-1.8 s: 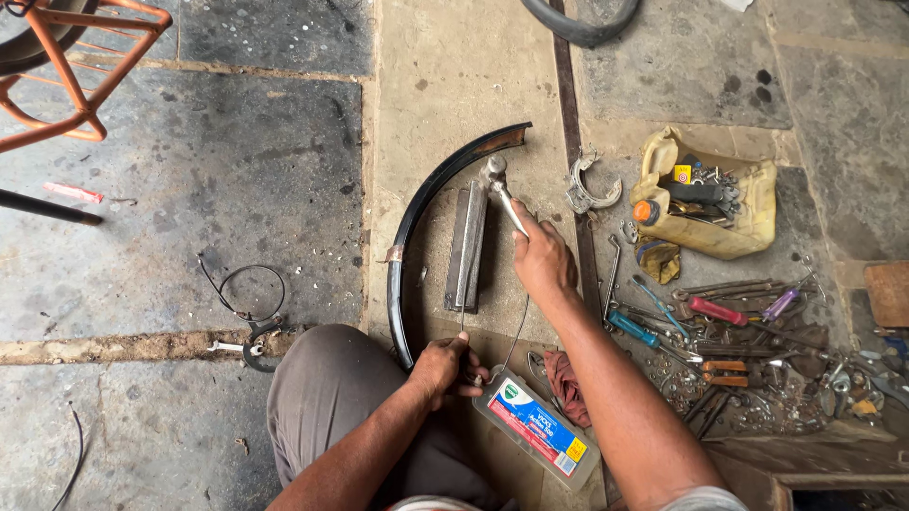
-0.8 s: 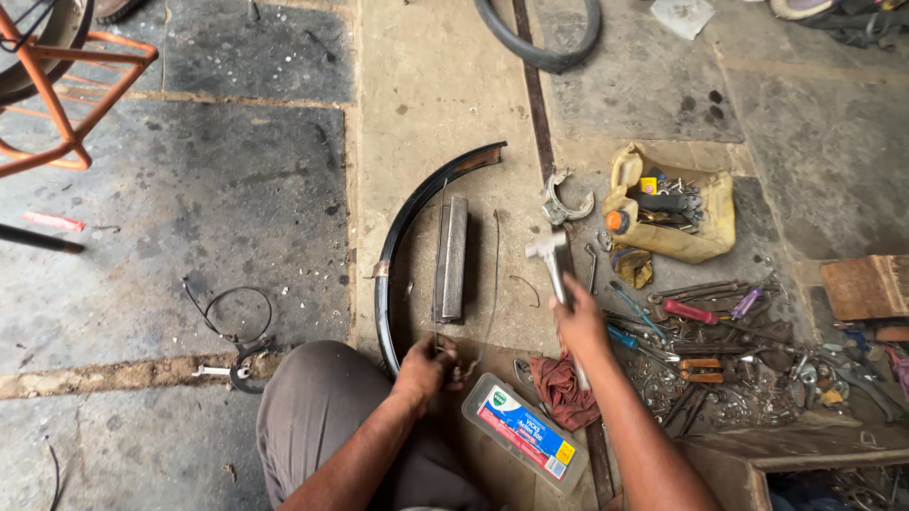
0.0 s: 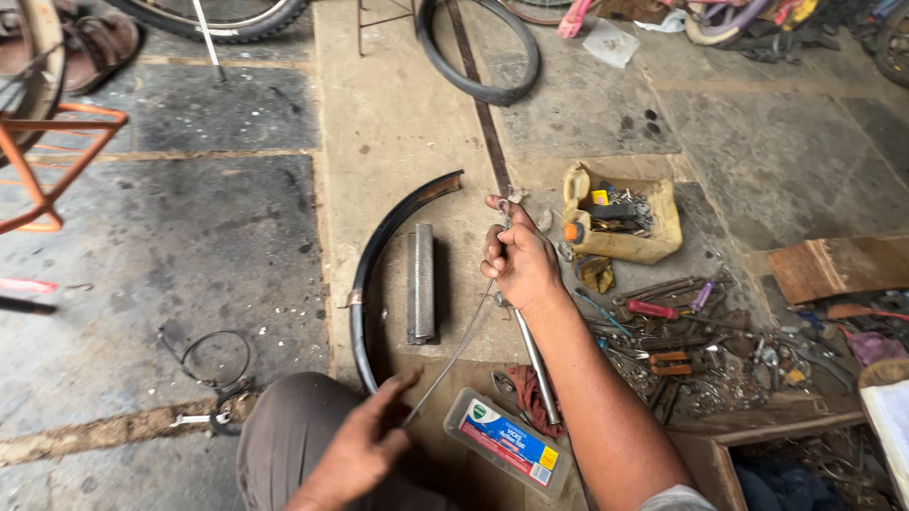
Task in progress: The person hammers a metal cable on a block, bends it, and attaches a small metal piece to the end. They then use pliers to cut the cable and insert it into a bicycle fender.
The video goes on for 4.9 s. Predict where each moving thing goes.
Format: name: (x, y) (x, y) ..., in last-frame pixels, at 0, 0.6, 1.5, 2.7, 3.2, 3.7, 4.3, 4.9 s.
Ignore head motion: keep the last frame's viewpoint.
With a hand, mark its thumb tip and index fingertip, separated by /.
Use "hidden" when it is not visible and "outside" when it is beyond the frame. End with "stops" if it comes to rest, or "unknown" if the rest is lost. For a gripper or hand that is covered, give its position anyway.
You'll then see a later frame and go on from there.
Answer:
steel hammer: (531, 348) (531, 348) (531, 348) (531, 348) (531, 348) (513, 318) (511, 330) (505, 327)
U-shaped metal wire stay: (469, 329) (433, 337) (385, 357) (413, 307) (413, 285) (404, 303) (411, 272) (411, 289)
curved black bicycle fender: (375, 247) (375, 247) (375, 247) (375, 247) (333, 254) (318, 244) (313, 219) (313, 219)
left hand: (402, 437)/(407, 379) (397, 475)/(405, 424) (344, 448)/(387, 443) (417, 381)/(361, 362) (382, 351)/(333, 323) (354, 383)/(326, 353) (393, 339)/(345, 320) (417, 363)/(372, 365)
right hand: (502, 234)/(488, 202) (465, 182)/(466, 220) (387, 282)/(368, 297) (412, 292)/(405, 280) (410, 291)/(414, 271) (479, 307)/(479, 300) (502, 333)/(511, 314) (491, 336)/(496, 333)

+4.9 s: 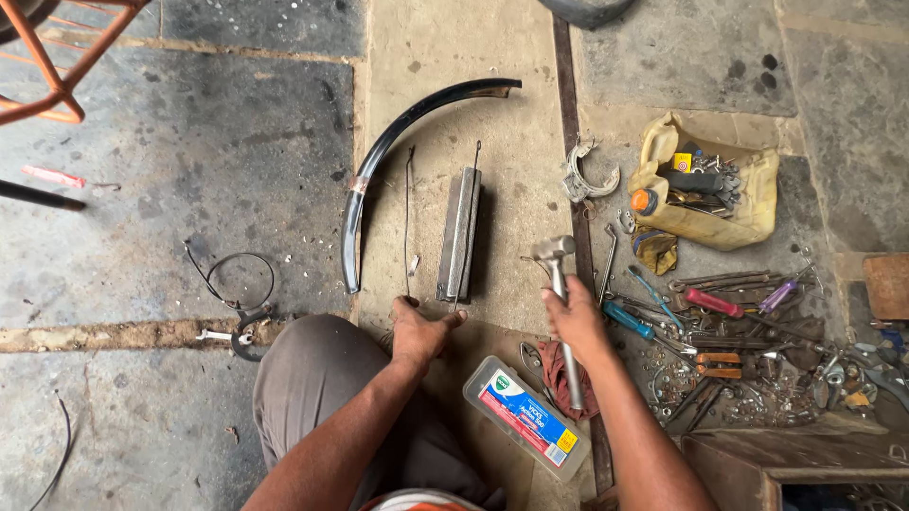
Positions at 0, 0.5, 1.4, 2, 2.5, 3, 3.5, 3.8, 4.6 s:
steel hammer: (560, 288) (486, 254) (483, 285) (511, 202) (501, 195) (499, 220) (542, 251) (572, 272) (579, 274)
U-shaped metal wire stay: (467, 234) (462, 240) (458, 239) (460, 253) (459, 248) (461, 252) (499, 246) (487, 242) (470, 238)
left hand: (464, 314)/(416, 306) (457, 314)/(404, 303) (454, 311)/(407, 302) (448, 331)/(398, 311) (449, 332)/(398, 317) (445, 334)/(396, 318) (454, 354)/(472, 322) (465, 326)/(476, 317) (458, 311)/(465, 328)
right hand: (545, 297)/(549, 294) (488, 259)/(498, 239) (484, 292)/(491, 276) (510, 223)/(520, 196) (502, 207)/(512, 178) (504, 234)/(508, 211) (553, 226)/(547, 212) (485, 220)/(478, 216) (573, 288)/(584, 281)

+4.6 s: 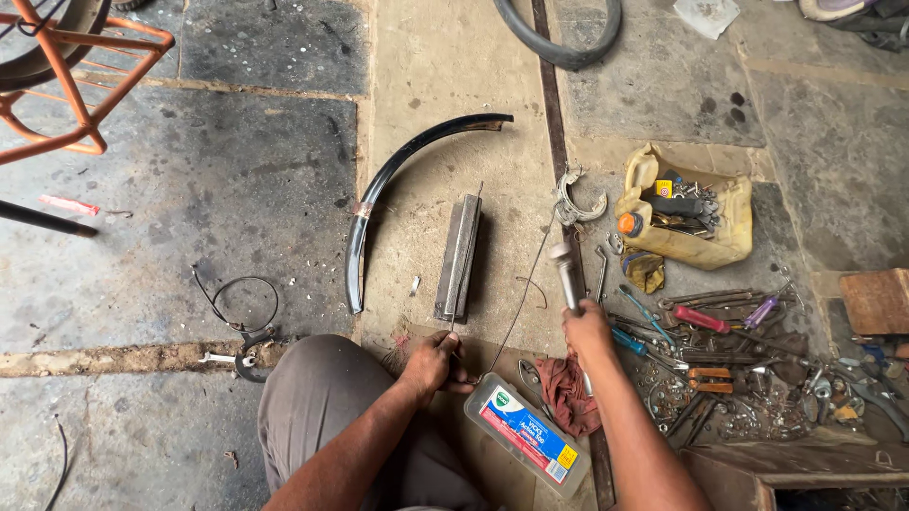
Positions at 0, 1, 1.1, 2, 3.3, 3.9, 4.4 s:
steel hammer: (571, 295) (515, 228) (514, 230) (488, 298) (557, 301) (550, 325) (505, 294)
U-shaped metal wire stay: (464, 263) (455, 262) (455, 266) (456, 284) (479, 252) (465, 242) (455, 252)
left hand: (454, 334)/(461, 352) (452, 330)/(460, 348) (453, 331)/(459, 348) (454, 333)/(462, 350) (472, 330)/(479, 344) (448, 320)/(444, 323) (447, 325)/(437, 326)
right hand: (566, 310)/(576, 302) (514, 260)/(527, 222) (513, 257)/(527, 219) (496, 319)/(504, 282) (550, 318)/(560, 293) (544, 340)/(548, 325) (505, 313)/(513, 279)

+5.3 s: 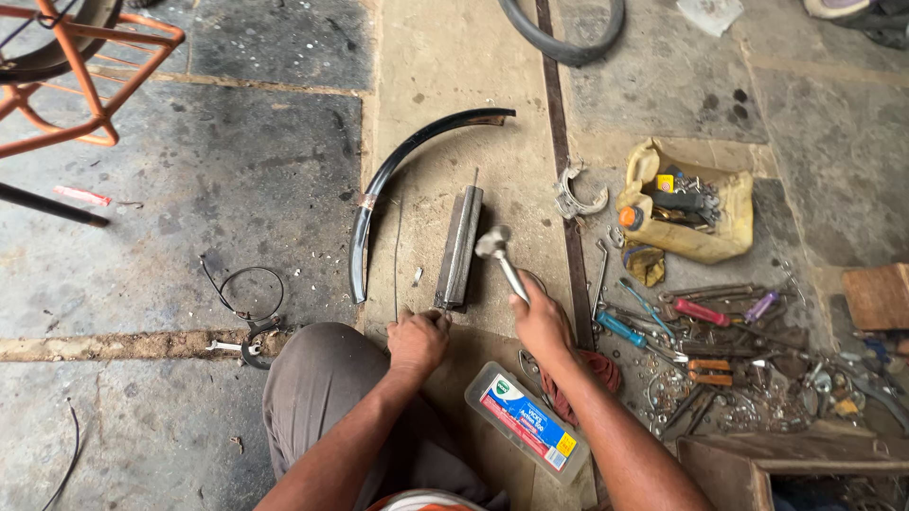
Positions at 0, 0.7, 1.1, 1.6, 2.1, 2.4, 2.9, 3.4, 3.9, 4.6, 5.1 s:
steel hammer: (513, 278) (539, 363) (539, 363) (539, 363) (539, 363) (539, 363) (539, 363) (539, 363) (539, 363) (568, 312) (562, 301)
U-shaped metal wire stay: (462, 248) (498, 283) (475, 327) (424, 366) (405, 389) (403, 395) (398, 376) (353, 287) (426, 310) (467, 254) (467, 252)
left hand: (447, 317)/(438, 319) (471, 342)/(454, 363) (420, 382)/(382, 341) (403, 463)/(365, 363) (390, 450)/(336, 360) (387, 454)/(334, 369) (382, 438)/(336, 367) (331, 466)/(374, 388) (424, 491)/(390, 385) (460, 310)/(473, 317) (461, 304)/(474, 322)
right hand: (515, 301)/(524, 276) (531, 298)/(537, 263) (475, 335)/(475, 318) (406, 413)/(405, 386) (384, 432)/(390, 393) (382, 435)/(393, 398) (365, 419)/(384, 392) (441, 310)/(438, 279) (432, 278)/(422, 275) (553, 339)/(570, 325) (560, 313)/(572, 308)

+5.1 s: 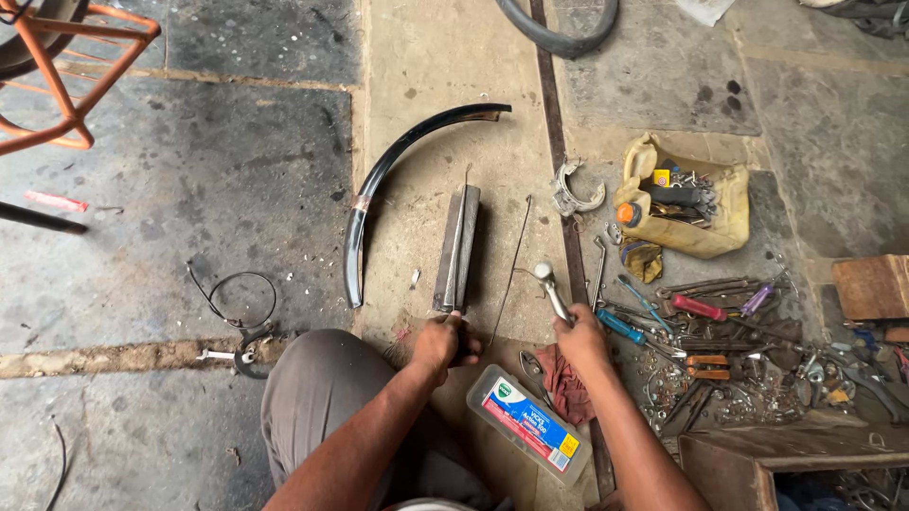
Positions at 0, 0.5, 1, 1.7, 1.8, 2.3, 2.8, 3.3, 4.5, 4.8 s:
steel hammer: (558, 304) (505, 245) (506, 207) (505, 182) (492, 208) (492, 215) (491, 226) (491, 275) (532, 321) (521, 299)
left hand: (456, 310)/(469, 327) (453, 320)/(465, 339) (453, 332)/(464, 352) (455, 328)/(468, 350) (456, 328)/(468, 350) (456, 333)/(469, 356) (456, 331)/(469, 353) (457, 316)/(469, 337) (451, 315)/(441, 322) (450, 320)/(446, 332)
right hand: (556, 316)/(569, 311) (500, 259)/(509, 240) (508, 226)/(517, 202) (504, 207)/(512, 186) (499, 225)/(506, 208) (495, 225)/(503, 209) (491, 235)/(500, 214) (489, 282)/(499, 255) (528, 335)/(536, 317) (517, 311)/(525, 292)

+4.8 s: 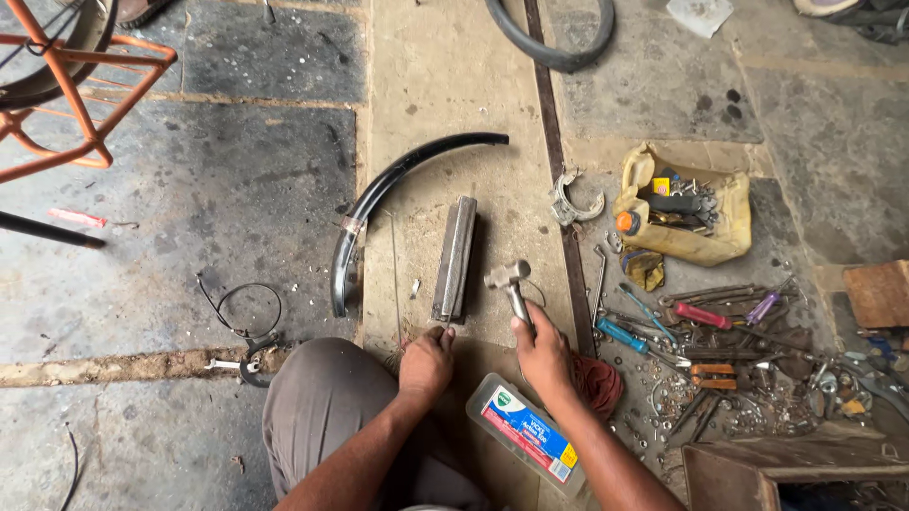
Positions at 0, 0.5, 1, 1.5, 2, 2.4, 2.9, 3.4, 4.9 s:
steel hammer: (520, 308) (491, 256) (490, 240) (492, 241) (491, 202) (489, 263) (555, 312) (555, 422) (555, 422)
U-shaped metal wire stay: (460, 267) (452, 271) (457, 276) (459, 277) (457, 272) (462, 271) (494, 269) (433, 348) (385, 436)
left hand: (449, 328)/(446, 341) (447, 336)/(435, 349) (447, 340)/(436, 352) (449, 341)/(437, 343) (447, 344)/(441, 352) (448, 343)/(444, 352) (455, 349)/(445, 372) (362, 422)/(352, 423) (291, 460)/(269, 453)
right hand: (516, 320)/(524, 301) (490, 271)/(497, 247) (488, 260)/(496, 235) (493, 252)/(500, 230) (491, 218)/(495, 201) (493, 270)/(501, 247) (550, 318)/(559, 290) (431, 364)/(440, 339) (396, 442)/(424, 437)

